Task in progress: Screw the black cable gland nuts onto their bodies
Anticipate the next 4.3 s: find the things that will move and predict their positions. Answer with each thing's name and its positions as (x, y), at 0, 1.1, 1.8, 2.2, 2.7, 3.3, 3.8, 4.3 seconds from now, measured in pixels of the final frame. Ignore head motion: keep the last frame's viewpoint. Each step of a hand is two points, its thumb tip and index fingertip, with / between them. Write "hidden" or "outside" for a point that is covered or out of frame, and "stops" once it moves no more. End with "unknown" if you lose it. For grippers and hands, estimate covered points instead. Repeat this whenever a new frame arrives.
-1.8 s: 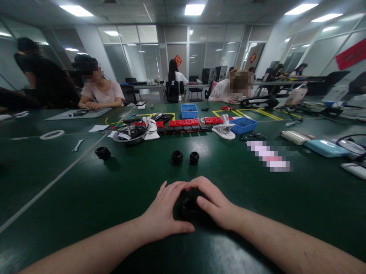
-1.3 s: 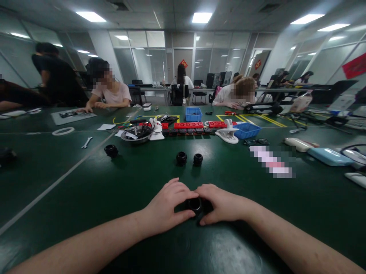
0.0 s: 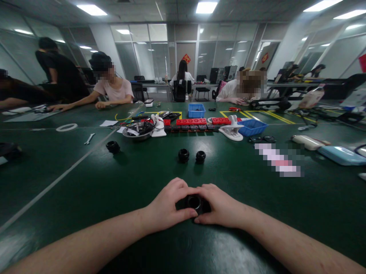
left hand: (197, 212)/(201, 193) (192, 208)/(205, 203) (193, 208)/(205, 201) (199, 219)/(196, 200) (192, 206)/(198, 189) (201, 218)/(197, 199) (193, 209)/(200, 187) (197, 208)/(197, 198)

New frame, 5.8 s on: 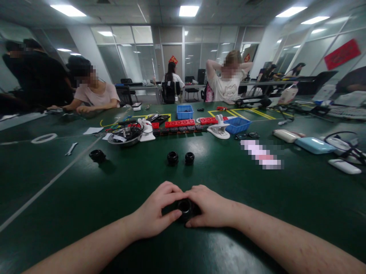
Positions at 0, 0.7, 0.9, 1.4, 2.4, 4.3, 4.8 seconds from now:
left hand: (181, 211)/(192, 197) (177, 207)/(189, 199) (180, 208)/(190, 194) (186, 215)/(185, 202) (186, 217)/(190, 199) (187, 220)/(189, 199) unknown
right hand: (188, 229)/(180, 205) (188, 229)/(183, 205) (188, 229)/(181, 205) (188, 230)/(184, 207) (188, 231)/(179, 206) (205, 264)/(176, 236) unknown

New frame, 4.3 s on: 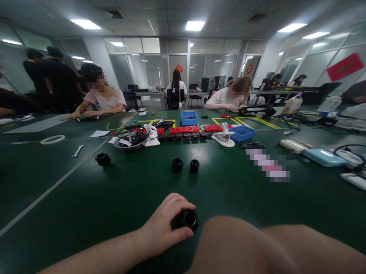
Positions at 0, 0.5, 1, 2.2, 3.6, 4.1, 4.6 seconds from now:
black cable gland with nut: (188, 218) hidden hidden (190, 220) (191, 210) (193, 207) (196, 219)

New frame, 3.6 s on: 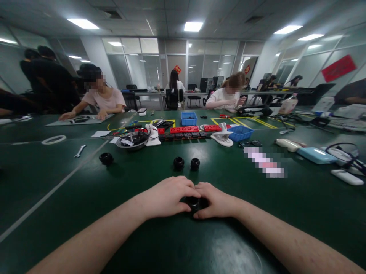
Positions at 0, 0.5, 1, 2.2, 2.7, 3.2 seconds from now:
black cable gland with nut: (193, 203) (195, 201) (199, 211) stops
left hand: (190, 211)/(204, 200) (202, 210)/(189, 197) (201, 211)/(207, 209) (198, 216)/(210, 205) (204, 217)/(194, 204) (208, 211)/(208, 203)
right hand: (195, 220)/(187, 203) (196, 220)/(192, 204) (202, 230)/(194, 213) (200, 227)/(192, 210) stops

